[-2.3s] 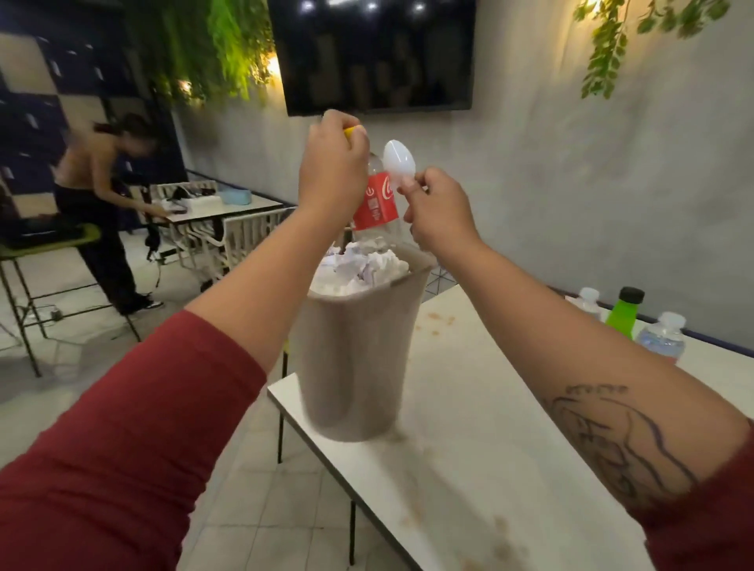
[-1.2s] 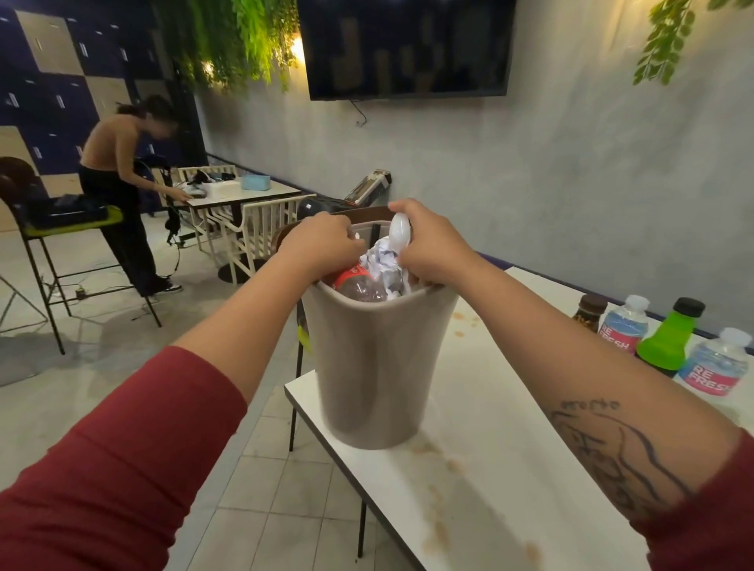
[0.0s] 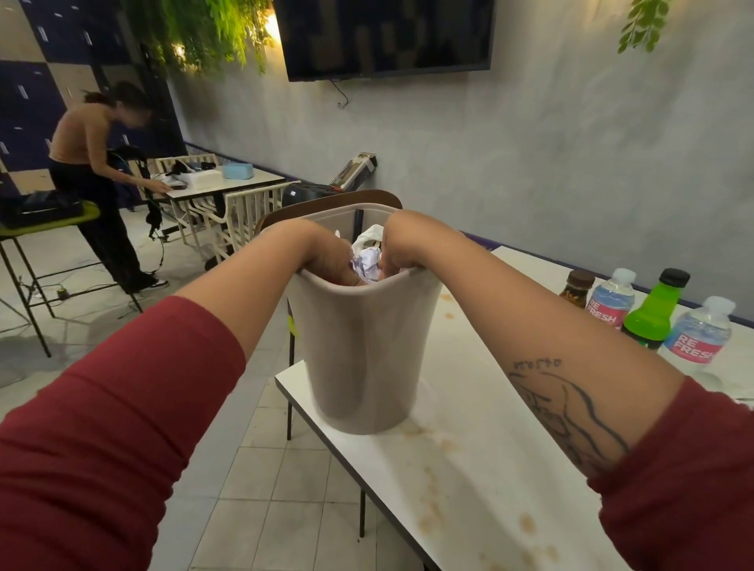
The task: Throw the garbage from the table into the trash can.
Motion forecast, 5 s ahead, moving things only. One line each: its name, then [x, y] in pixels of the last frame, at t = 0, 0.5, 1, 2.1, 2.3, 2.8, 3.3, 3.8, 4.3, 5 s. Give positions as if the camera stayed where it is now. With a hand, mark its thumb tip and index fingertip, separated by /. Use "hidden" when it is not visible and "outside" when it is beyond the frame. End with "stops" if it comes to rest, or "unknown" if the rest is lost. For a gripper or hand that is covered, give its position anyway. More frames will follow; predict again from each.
bunch of crumpled white paper and tissues: hidden hidden hidden [748, 458] [750, 462] outside outside outside outside outside
left hand: [366, 288]/[348, 284] [434, 206]/[386, 220] [645, 259]/[616, 254] [681, 463]/[686, 438] [675, 462]/[682, 437] [695, 423]/[715, 424] outside outside [731, 450]/[733, 450] outside
right hand: [381, 270]/[385, 255] [414, 215]/[415, 216] [630, 271]/[645, 283] outside outside outside outside outside outside outside

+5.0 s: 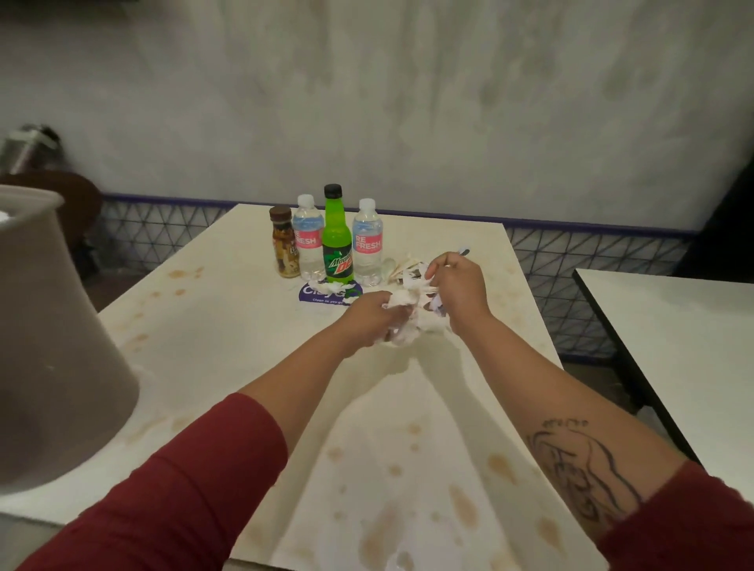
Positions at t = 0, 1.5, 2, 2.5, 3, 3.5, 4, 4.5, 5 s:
bunch of crumpled white paper and tissues: [409, 308] outside outside outside stops
bunch of crumpled white tissues: [404, 313] [404, 313] [404, 313] [404, 313] [404, 313] [404, 313] [401, 311] [404, 299] [355, 308]
left hand: [412, 308]/[406, 313] outside outside outside [260, 193]/[279, 195] [363, 287]/[368, 280] [403, 311]/[399, 300] [382, 319]/[380, 309] [356, 298]/[349, 297]
right hand: [445, 286]/[431, 278] outside outside outside [306, 204]/[304, 213] [420, 285]/[409, 281] [404, 321]/[410, 319] [431, 291]/[421, 275] [411, 300]/[405, 295]

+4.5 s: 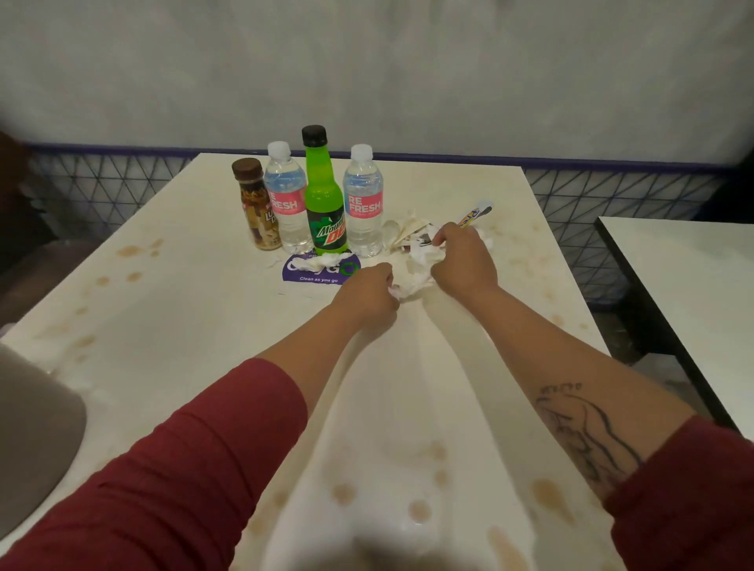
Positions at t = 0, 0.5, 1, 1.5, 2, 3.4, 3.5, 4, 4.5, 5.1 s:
bunch of crumpled white tissues: [412, 273] [352, 284] [324, 267] [151, 209] outside outside stops
Presto snack wrapper with tissue scraps: [469, 218] [469, 218] [469, 218] [469, 218] [469, 218] [469, 218] [469, 218] [469, 218] [446, 245] [421, 264]
small twisted white tissue: [318, 261] [318, 261] [318, 261] [318, 261] [318, 261] [318, 261] [318, 261] [318, 261] [329, 266] [343, 272]
left hand: [387, 301]/[384, 289] [354, 277]/[345, 274] [315, 260]/[319, 256] [108, 35]/[158, 114] outside outside outside/[5, 27] [343, 200]/[338, 215] [343, 275]/[338, 265] [338, 277]/[327, 262]
right hand: [447, 264]/[434, 244] [421, 276]/[413, 267] [398, 240]/[386, 232] [166, 122]/[147, 114] outside outside [36, 62]/outside [447, 182]/[424, 182] [443, 251]/[453, 231] [418, 263]/[437, 263]

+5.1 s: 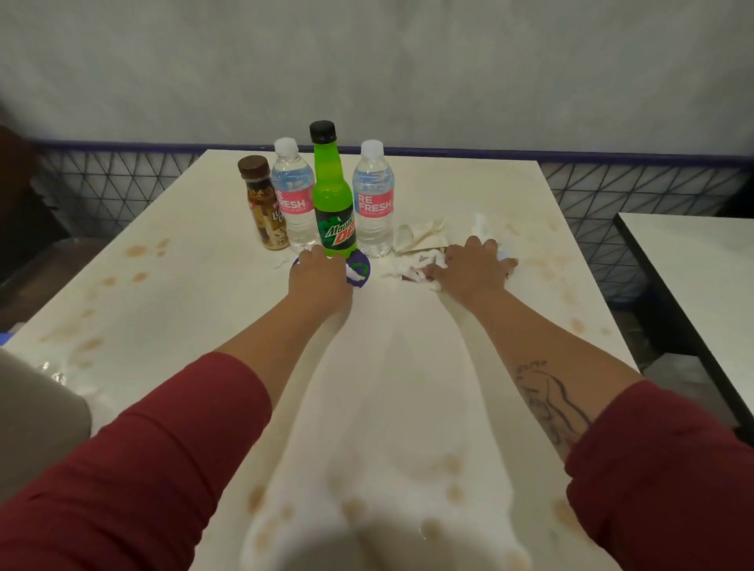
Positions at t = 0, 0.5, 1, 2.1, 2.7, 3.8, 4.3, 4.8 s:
Presto snack wrapper with tissue scraps: [434, 266] [418, 303] [411, 303] [407, 254] outside outside outside outside
small twisted white tissue: [351, 273] [348, 274] [344, 275] [334, 228] hidden outside outside outside
left hand: [346, 279]/[335, 262] [357, 284]/[342, 259] [342, 278]/[340, 258] [316, 228]/[324, 225] outside outside outside outside
right hand: [429, 263]/[448, 263] [431, 283]/[432, 282] [418, 309]/[414, 274] [398, 251]/[423, 280] outside/[11, 58] outside outside outside

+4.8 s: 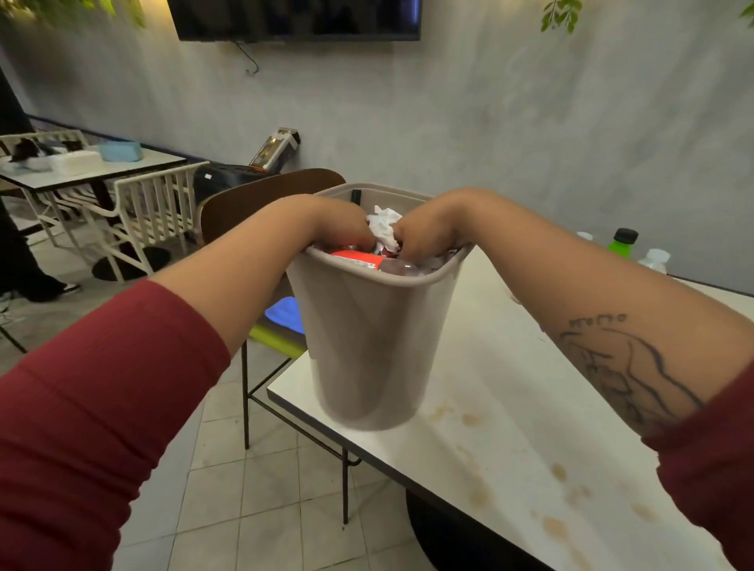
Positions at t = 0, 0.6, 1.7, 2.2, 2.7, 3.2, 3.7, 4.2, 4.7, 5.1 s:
Presto snack wrapper with tissue scraps: [389, 245] [414, 227] stops
small twisted white tissue: [383, 226] [384, 205] [384, 205] hidden hidden hidden hidden hidden hidden hidden
crushed cream paper cup: [661, 335] [661, 335] [661, 335] [661, 335] [673, 333] [680, 337] [673, 260] [494, 140] [384, 214] [389, 224]
white tissue ball: [721, 357] [721, 357] [721, 357] [721, 357] [691, 357] [738, 358] [716, 275] [526, 164] [399, 232] [401, 235]
left hand: [370, 249]/[368, 252] [364, 183]/[376, 142] [682, 236]/[676, 233] [687, 343]/[686, 331] [664, 341]/[663, 322] [679, 327]/[678, 316] [683, 253]/[683, 241] [535, 104]/[534, 88] [371, 192]/[376, 182] [384, 234]/[368, 218]
right hand: [411, 264]/[412, 264] [418, 221]/[401, 199] [686, 243]/[698, 246] [742, 360]/[740, 345] [687, 361]/[693, 346] [747, 361]/[739, 350] [717, 282]/[719, 269] [553, 185]/[530, 164] [410, 243]/[407, 228] [425, 244]/[435, 242]

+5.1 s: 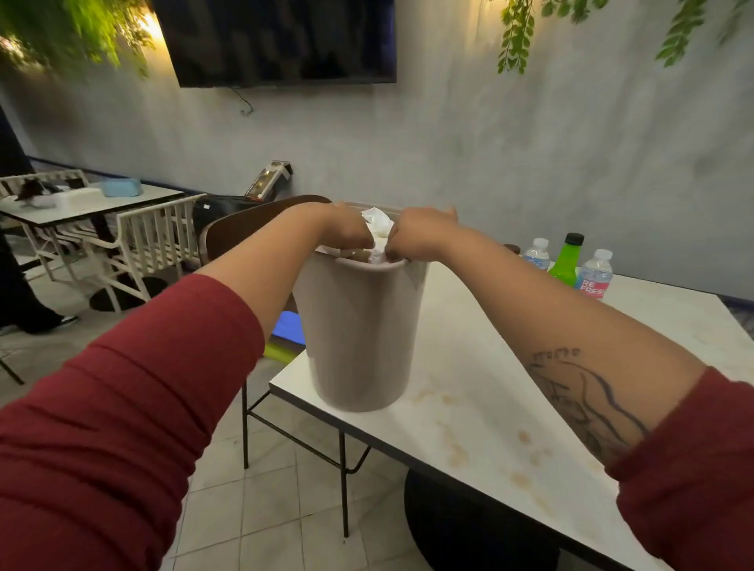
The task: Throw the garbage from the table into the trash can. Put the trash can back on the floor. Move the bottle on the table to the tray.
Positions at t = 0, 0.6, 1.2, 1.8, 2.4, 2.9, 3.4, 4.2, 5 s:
taupe plastic trash can: [360, 318] [360, 318] [356, 313] [289, 290] [149, 313] [199, 427] [252, 501] [263, 533] [242, 521]
crushed cream paper cup: [372, 235] [340, 218] stops
white tissue ball: [381, 241] [382, 225] stops
left hand: [365, 238]/[352, 227] [342, 192]/[334, 195] [269, 199]/[282, 203] [235, 179]/[234, 184] [104, 225]/[111, 229] [174, 369]/[175, 371] [238, 457]/[238, 451] [251, 499]/[252, 489] [232, 410]/[238, 404]
right hand: [398, 245]/[404, 241] [406, 240]/[395, 239] [417, 223]/[439, 224] [349, 211]/[332, 206] [205, 255]/[210, 253] [241, 390]/[246, 380] [284, 474]/[289, 463] [300, 520]/[306, 507] [246, 418]/[261, 404]

